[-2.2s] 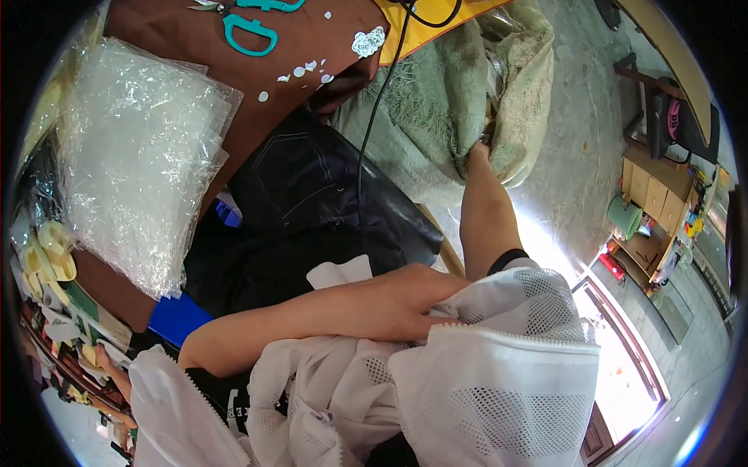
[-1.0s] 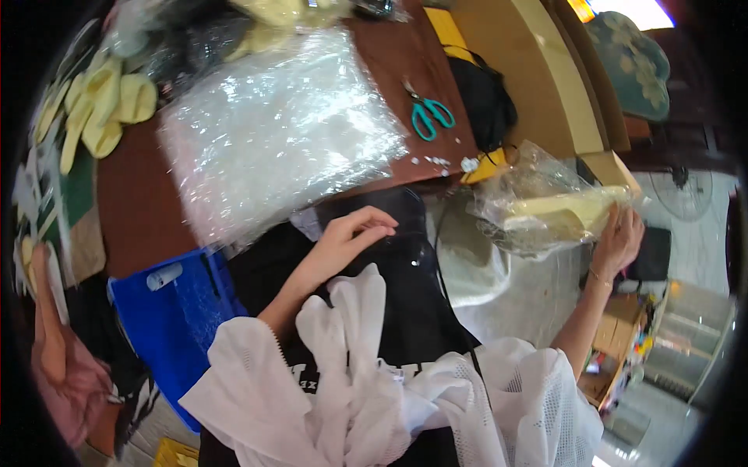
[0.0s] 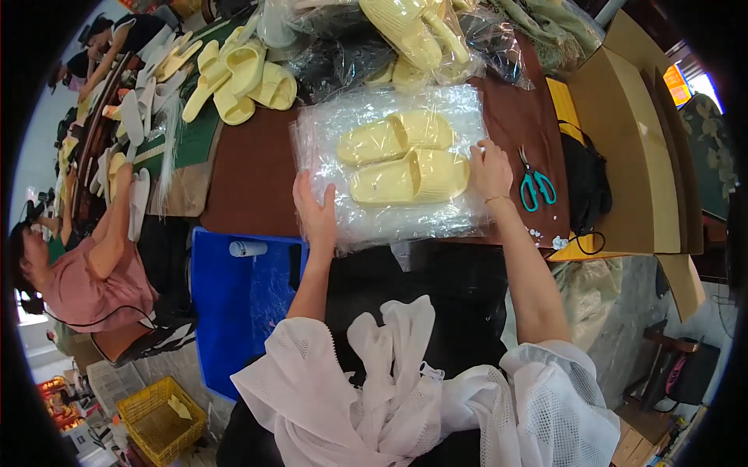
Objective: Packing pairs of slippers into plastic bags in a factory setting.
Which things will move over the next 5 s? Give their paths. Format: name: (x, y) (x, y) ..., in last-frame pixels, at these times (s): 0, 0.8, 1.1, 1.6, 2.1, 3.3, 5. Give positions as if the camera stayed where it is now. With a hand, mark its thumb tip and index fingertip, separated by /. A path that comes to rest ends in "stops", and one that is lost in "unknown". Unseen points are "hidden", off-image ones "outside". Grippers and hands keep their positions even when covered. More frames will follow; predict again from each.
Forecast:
pair of yellow slippers: (403, 158) (413, 158) (416, 159) (420, 163) (420, 166) (345, 166) (379, 169)
clear plastic bag: (392, 163) (392, 166) (392, 167) (392, 168) (390, 172) (412, 170) (401, 168)
left hand: (332, 188)/(305, 171) (299, 189)/(302, 187) (300, 182)/(301, 178) (329, 174)/(343, 157) (407, 167)/(413, 161) (337, 167)/(337, 165) (370, 168)/(371, 156)
right hand: (473, 149)/(482, 146) (482, 164)/(485, 165) (477, 152)/(481, 154) (480, 153)/(481, 156) (475, 157)/(478, 163) (487, 148)/(488, 158) (455, 167)/(453, 141)

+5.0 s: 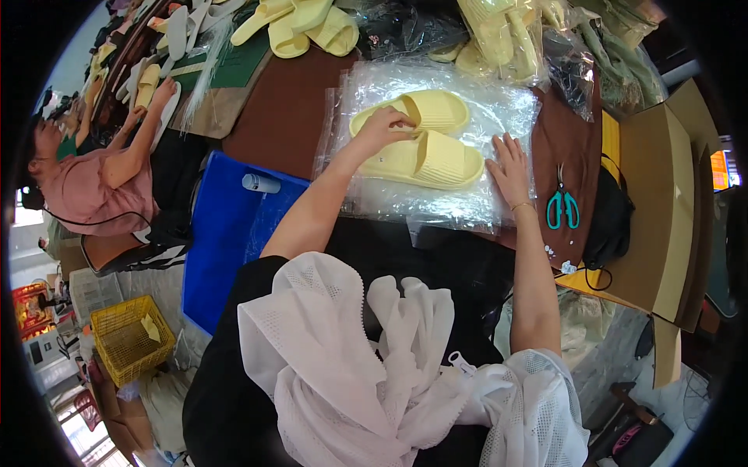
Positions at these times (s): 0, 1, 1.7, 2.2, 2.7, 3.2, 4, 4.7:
pair of yellow slippers: (417, 140) (422, 138) (422, 136) (417, 137) (423, 142) (427, 147) (412, 141) (277, 100)
left hand: (409, 137)/(413, 126) (413, 125)/(419, 120) (406, 129)/(410, 121) (402, 127)/(404, 120) (408, 129)/(413, 123) (395, 123)/(402, 118) (420, 142)/(424, 127) (278, 104)/(274, 106)
right hand: (490, 162)/(496, 138) (390, 163)/(383, 158) (387, 165)/(376, 156) (382, 165)/(370, 156) (420, 148)/(423, 145) (574, 265)/(574, 270) (553, 235)/(560, 233) (545, 234)/(550, 227)

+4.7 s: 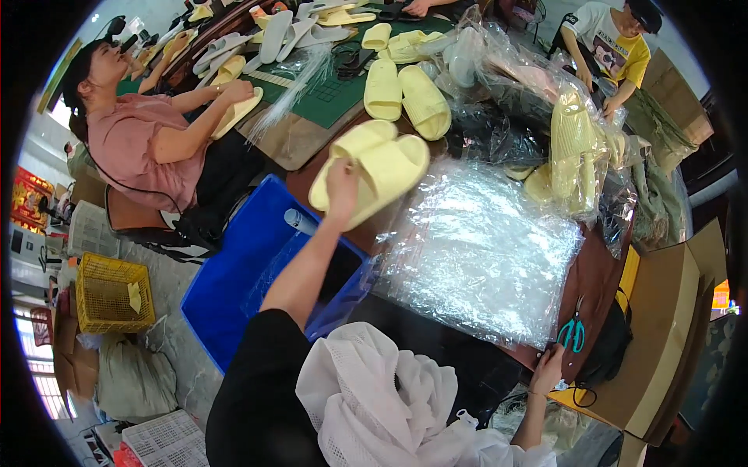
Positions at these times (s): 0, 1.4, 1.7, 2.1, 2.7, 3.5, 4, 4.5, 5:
pair of yellow slippers: (372, 170) (364, 150) stops
pair of grey slippers: (463, 58) (463, 58) (464, 46) (494, 52) (460, 237) (485, 273) (469, 259) (302, 211) (450, 273)
clear plastic bag: (463, 56) (466, 59) (462, 46) (483, 43) (460, 241) (475, 273) (467, 267) (474, 259) (487, 259)
left hand: (358, 164)/(352, 163) (428, 74)/(410, 68) (445, 51)/(436, 54) (455, 71)/(447, 47) (408, 225)/(399, 205) (431, 236)/(439, 231) (458, 244)/(455, 235) (251, 178)/(255, 163) (369, 180)/(361, 161)
right hand: (550, 352)/(556, 346) (548, 368)/(554, 362) (546, 363)/(552, 358) (569, 352)/(569, 345) (524, 288)/(535, 275) (539, 296)/(548, 283) (539, 295)/(537, 287) (553, 305)/(559, 285) (546, 248)/(544, 255)

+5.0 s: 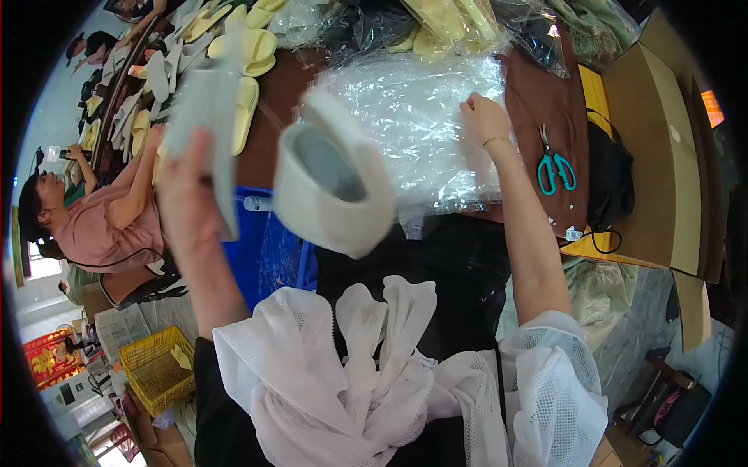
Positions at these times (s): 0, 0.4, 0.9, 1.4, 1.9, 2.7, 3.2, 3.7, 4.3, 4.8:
pair of grey slippers: (275, 158) (353, 159) (346, 159) (381, 132) (395, 142) (400, 138) (391, 139) (390, 140) (396, 143) (399, 138)
left hand: (193, 138)/(195, 128) (324, 125)/(324, 120) (342, 150)/(323, 141) (376, 118)/(364, 119) (396, 128)/(383, 129) (402, 126)/(389, 127) (394, 126)/(379, 126) (395, 127)/(380, 124) (397, 126)/(383, 123) (372, 138)/(367, 126)
right hand: (466, 95)/(473, 103) (493, 94)/(495, 96) (497, 90)/(499, 90) (497, 95)/(500, 98) (409, 159)/(412, 151) (399, 176)/(403, 175) (554, 216)/(556, 215) (570, 240)/(573, 243) (564, 235)/(570, 239) (553, 173)/(562, 158)

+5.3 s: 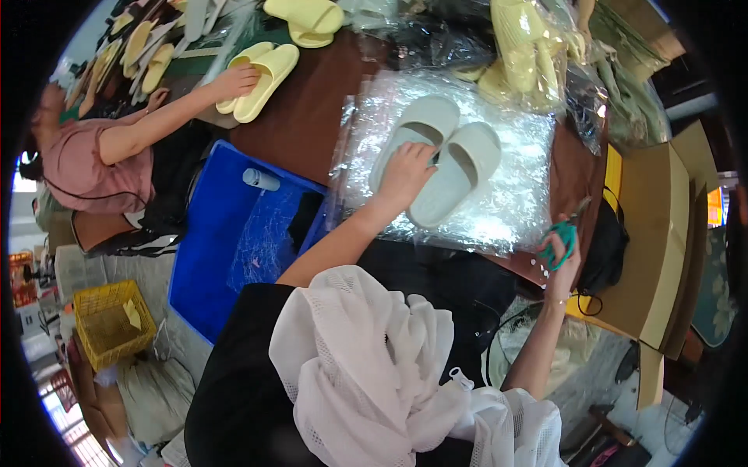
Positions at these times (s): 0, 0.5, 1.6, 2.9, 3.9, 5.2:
pair of grey slippers: (436, 160) (436, 155) (430, 160) (441, 143) (277, 57) (277, 57)
pair of yellow slippers: (528, 49) (528, 49) (528, 49) (528, 49) (518, 31) (463, 157)
clear plastic bag: (531, 54) (531, 54) (531, 54) (531, 54) (520, 33) (461, 171)
teal-handled scissors: (563, 238) (456, 214) (557, 225) stops
left hand: (433, 167)/(430, 151) (417, 162)/(415, 158) (251, 252)/(252, 250) (426, 180)/(412, 151) (330, 85)/(318, 73) (384, 179)/(368, 145)
right hand: (555, 234)/(563, 217) (461, 203)/(441, 201) (557, 228)/(566, 223) (487, 181)/(506, 172) (529, 31)/(535, 13) (539, 98)/(534, 108)

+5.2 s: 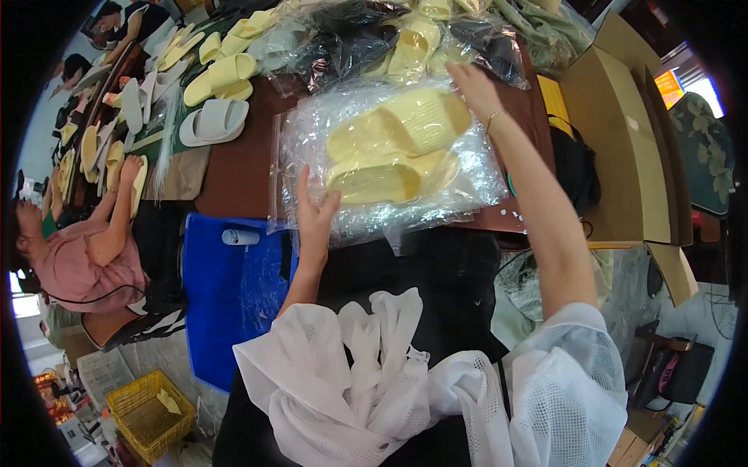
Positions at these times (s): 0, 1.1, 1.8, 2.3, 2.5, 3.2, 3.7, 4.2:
pair of yellow slippers: (395, 146) (401, 158) (397, 162) (400, 164) (398, 167) (405, 164) (380, 167) (421, 163)
clear plastic bag: (386, 158) (401, 160) (396, 164) (407, 156) (400, 156) (393, 161) (379, 164) (404, 162)
left hand: (333, 192)/(312, 169) (323, 190)/(324, 175) (296, 216)/(298, 216) (358, 187)/(367, 162) (401, 176)/(407, 155) (405, 168)/(410, 155) (372, 175)/(381, 158) (422, 169)/(430, 157)
right hand: (447, 65)/(451, 76) (479, 147)/(483, 147) (456, 153)/(458, 147) (458, 154)/(458, 150) (455, 156)/(458, 151) (461, 155)/(460, 150) (465, 149)/(462, 147) (471, 141)/(468, 143)

